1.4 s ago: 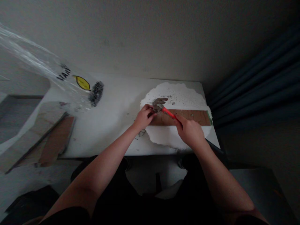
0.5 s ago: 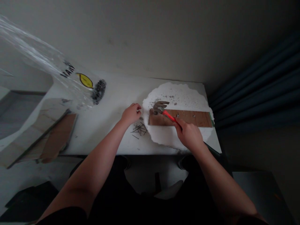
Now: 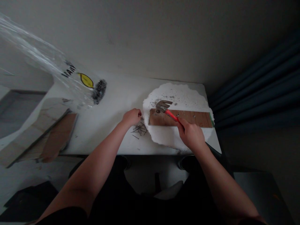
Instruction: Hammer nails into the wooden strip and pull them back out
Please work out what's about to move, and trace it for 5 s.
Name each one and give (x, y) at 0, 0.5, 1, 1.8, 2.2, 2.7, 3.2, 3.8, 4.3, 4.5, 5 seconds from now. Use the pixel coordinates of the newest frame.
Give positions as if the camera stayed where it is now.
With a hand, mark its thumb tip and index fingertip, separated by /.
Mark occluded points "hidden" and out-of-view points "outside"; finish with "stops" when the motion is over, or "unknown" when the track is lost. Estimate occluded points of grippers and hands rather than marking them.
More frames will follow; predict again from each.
red-handled claw hammer: (171, 114) (171, 115) (173, 113) (174, 113) (173, 113) (173, 113) (173, 113) (173, 113) (173, 113) (173, 113) (176, 111)
small metal nail: hidden hidden hidden (140, 122) (143, 109) (153, 108) (158, 111) stops
left hand: (138, 117)/(140, 116) (141, 121)/(141, 121) (142, 123)/(141, 123) (137, 125)/(139, 124) (143, 111)/(142, 106) (152, 109)/(153, 108) (157, 112)/(157, 111) (158, 113)/(159, 112) stops
right hand: (177, 124)/(177, 119) (178, 123)/(178, 119) (179, 122)/(179, 118) (179, 121)/(179, 118) (179, 121)/(179, 119) (179, 121)/(179, 118) (179, 122)/(179, 118) (179, 121)/(179, 119) (179, 121)/(179, 120) (179, 121)/(179, 119) (183, 120)/(182, 116)

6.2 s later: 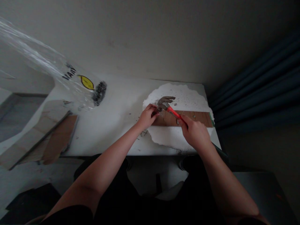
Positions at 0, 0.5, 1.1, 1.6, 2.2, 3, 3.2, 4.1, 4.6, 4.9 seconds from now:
small metal nail: hidden hidden hidden hidden hidden hidden hidden (155, 110) (159, 108) (161, 112)
left hand: (159, 114)/(158, 114) (158, 115)/(158, 114) (156, 115)/(157, 112) (147, 109)/(145, 109) (140, 117)/(140, 116) unknown

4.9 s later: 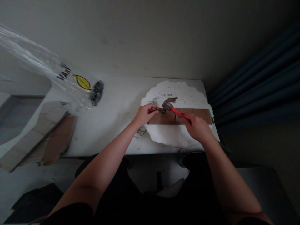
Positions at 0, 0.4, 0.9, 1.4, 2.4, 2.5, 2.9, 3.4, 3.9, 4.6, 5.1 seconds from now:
left hand: (159, 112)/(158, 110) (159, 112)/(159, 111) (159, 113)/(159, 112) (159, 113)/(158, 113) (158, 114)/(157, 114) (158, 114)/(157, 114) (159, 114)/(157, 114) (159, 114)/(157, 114) (147, 107)/(148, 103) (139, 119)/(138, 118) (141, 127)/(142, 126)

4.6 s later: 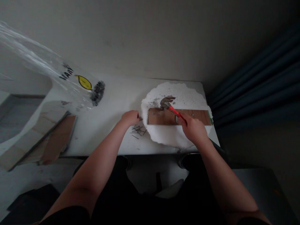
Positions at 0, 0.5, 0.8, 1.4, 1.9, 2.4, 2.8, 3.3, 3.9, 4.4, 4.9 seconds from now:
small metal nail: hidden hidden (134, 110) (160, 109) (160, 109) (161, 110) (161, 111) (159, 113) (159, 113) (159, 113) hidden
left hand: (139, 119)/(138, 119) (141, 128)/(142, 127) (137, 113)/(136, 110) (160, 111)/(161, 108) (160, 110)/(161, 109) (160, 111)/(162, 110) (160, 111)/(162, 110) (160, 113)/(157, 105) (160, 114)/(157, 106) (159, 115)/(157, 106) (147, 108)/(148, 103)

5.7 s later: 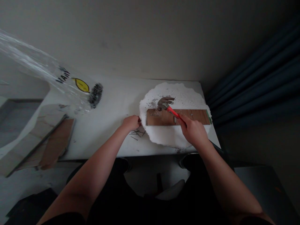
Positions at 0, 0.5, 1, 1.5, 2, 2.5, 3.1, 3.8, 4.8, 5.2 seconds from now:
red-handled claw hammer: (172, 111) (176, 111) (176, 111) (176, 112) (176, 112) (176, 112) (176, 111) (176, 112) (178, 108) (176, 108)
small metal nail: hidden hidden hidden hidden hidden hidden (147, 110) (159, 112) stops
left hand: (140, 125)/(139, 124) (143, 128)/(142, 127) (139, 130)/(139, 128) (137, 134)/(137, 132) (133, 128)/(135, 128) (132, 130)/(134, 129) (147, 112)/(146, 111) (159, 114)/(159, 113) stops
right hand: (178, 121)/(178, 116) (182, 119)/(181, 116) (181, 119)/(181, 116) (181, 120)/(181, 116) (181, 120)/(181, 116) (181, 120)/(181, 117) (181, 119)/(181, 116) stops

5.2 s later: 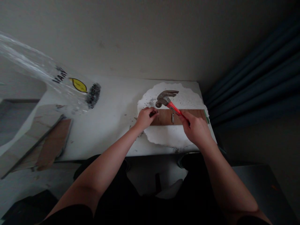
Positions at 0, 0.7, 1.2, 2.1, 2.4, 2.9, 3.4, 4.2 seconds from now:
red-handled claw hammer: (174, 108) (172, 109) (170, 110) (170, 113) (169, 114) (170, 112) (180, 103) (182, 104)
left hand: (157, 114)/(157, 113) (158, 114)/(157, 113) (157, 114)/(156, 114) (152, 114)/(154, 109) (151, 114)/(154, 109) (150, 114)/(154, 109) (144, 108)/(147, 107) (150, 121)/(150, 117)
right hand: (180, 117)/(179, 113) (179, 119)/(179, 114) (178, 119)/(178, 114) (178, 121)/(177, 117) (177, 121)/(176, 117) (176, 121)/(175, 117) (186, 110)/(187, 108) (186, 110)/(190, 108)

